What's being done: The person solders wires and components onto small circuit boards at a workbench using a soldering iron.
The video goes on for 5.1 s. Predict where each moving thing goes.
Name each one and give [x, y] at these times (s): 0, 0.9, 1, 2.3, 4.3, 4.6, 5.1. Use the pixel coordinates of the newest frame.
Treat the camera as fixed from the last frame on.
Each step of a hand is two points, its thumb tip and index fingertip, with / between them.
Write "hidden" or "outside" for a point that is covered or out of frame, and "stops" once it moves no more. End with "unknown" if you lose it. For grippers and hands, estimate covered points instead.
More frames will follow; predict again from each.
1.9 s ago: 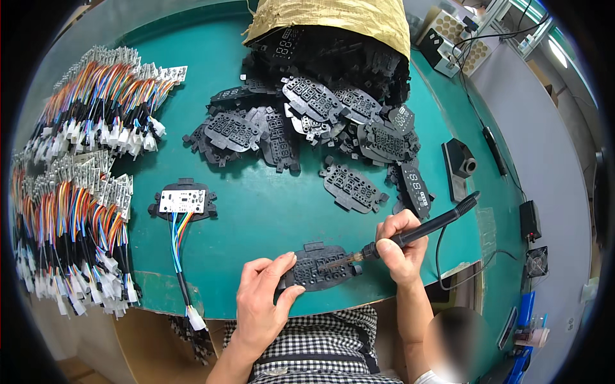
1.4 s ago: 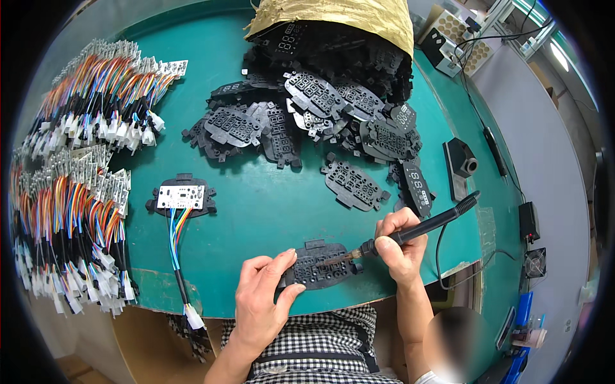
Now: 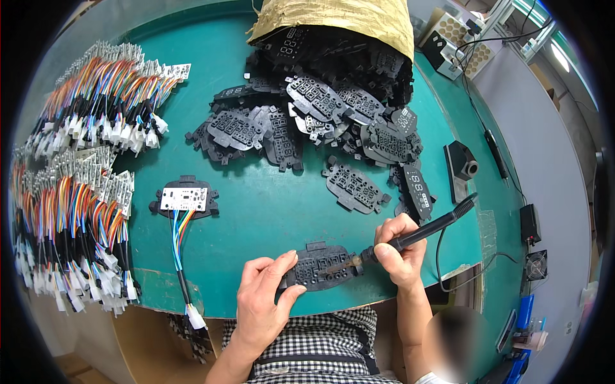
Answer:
black soldering iron: [407, 239] [451, 216] [452, 216] [437, 214] hidden [419, 207] [435, 219]
white circuit board with colored wires: hidden hidden hidden hidden [274, 254] [265, 258] [315, 264]
left hand: [301, 290]/[292, 253] [80, 228]/[70, 205] [60, 215]/[54, 191] unknown
right hand: [373, 248]/[385, 244] [450, 201]/[447, 208] [452, 200]/[449, 208] [441, 201]/[437, 202] [442, 200]/[440, 205] [425, 197]/[427, 199] [433, 207]/[433, 211]

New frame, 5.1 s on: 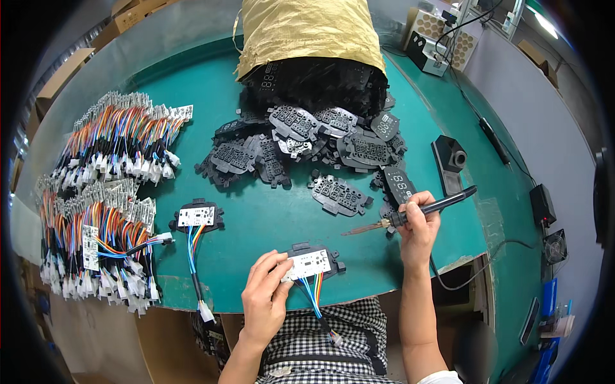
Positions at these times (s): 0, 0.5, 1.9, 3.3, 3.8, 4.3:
black soldering iron: [415, 212] [413, 213] [397, 231] [392, 239] hidden hidden
left hand: [289, 283]/[290, 263] [283, 279]/[293, 262] [312, 291]/[313, 270] [312, 290]/[314, 272] [308, 295]/[313, 273] [307, 296]/[313, 273]
right hand: [410, 201]/[413, 206] [408, 201]/[411, 206] [385, 229]/[393, 227] [375, 240]/[388, 235] unknown

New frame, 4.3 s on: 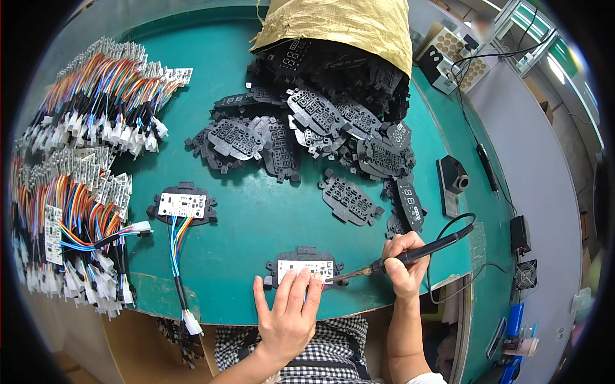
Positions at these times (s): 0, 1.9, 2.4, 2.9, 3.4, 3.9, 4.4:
black soldering iron: hidden [394, 240] [394, 242] [394, 242] [405, 242] [367, 238] [366, 240]

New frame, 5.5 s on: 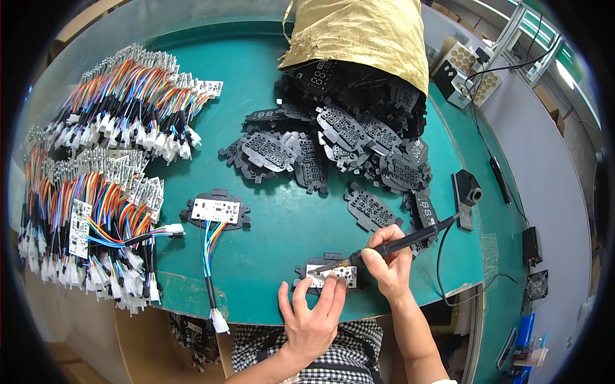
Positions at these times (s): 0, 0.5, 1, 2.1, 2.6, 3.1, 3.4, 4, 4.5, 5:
black soldering iron: [387, 249] [388, 248] [408, 249] [389, 255] [389, 254] [389, 256] [398, 256] [429, 247] [440, 243] [456, 243]
black plastic display housing: [331, 275] [330, 274] [330, 274] [331, 273] [332, 273] [332, 273] [332, 273] [325, 275] [218, 208] [208, 215]
white circuit board with colored wires: [332, 276] [331, 276] [331, 276] [332, 275] [332, 275] [332, 275] [332, 275] [323, 275] [214, 208] [206, 215]
left hand: [327, 307]/[339, 285] [329, 306]/[338, 285] [343, 316]/[334, 288] [305, 282]/[304, 276] unknown
right hand: [362, 252]/[374, 245] [364, 253]/[375, 246] [399, 243]/[407, 242] [368, 258]/[378, 253] [367, 258]/[377, 252] [366, 260]/[376, 253] [386, 256]/[397, 252] [430, 238]/[434, 239] [444, 234]/[445, 234] [466, 235]/[461, 237]

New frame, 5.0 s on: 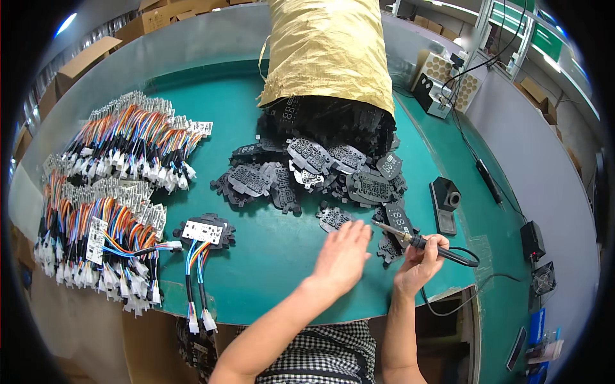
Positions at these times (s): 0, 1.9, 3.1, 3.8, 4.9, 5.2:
black soldering iron: [428, 246] [375, 263] [372, 266] [450, 256] [459, 211] [459, 203]
black plastic display housing: [338, 221] [312, 288] [311, 291] [313, 291] [295, 280] [308, 276]
left hand: [367, 250]/[367, 229] [298, 308]/[287, 277] [296, 310]/[288, 279] [292, 309]/[287, 287] [258, 296]/[266, 289] [269, 280]/[278, 279]
right hand: [436, 237]/[433, 240] [354, 266]/[364, 263] [351, 269]/[361, 267] [435, 247]/[438, 249] [462, 206]/[456, 207] [459, 215]/[453, 215]

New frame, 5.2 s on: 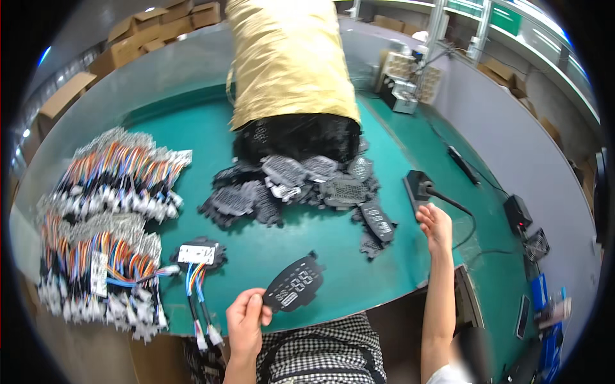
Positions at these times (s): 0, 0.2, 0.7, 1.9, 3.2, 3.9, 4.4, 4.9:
black plastic display housing: [292, 285] [295, 294] [294, 307] [265, 288] [323, 368] stops
black display film with printed digits: [293, 285] [295, 294] [294, 307] [273, 311] [336, 366] [328, 363] stops
left hand: [257, 295]/[265, 293] [254, 298]/[265, 298] [253, 301]/[268, 301] [245, 313]/[240, 306] [300, 367]/[310, 358] [296, 362]/[312, 355] stops
right hand: [429, 203]/[425, 204] [353, 265]/[349, 240] [314, 299]/[315, 279] [288, 332]/[297, 326] [356, 362]/[361, 354] [348, 357]/[352, 350] stops

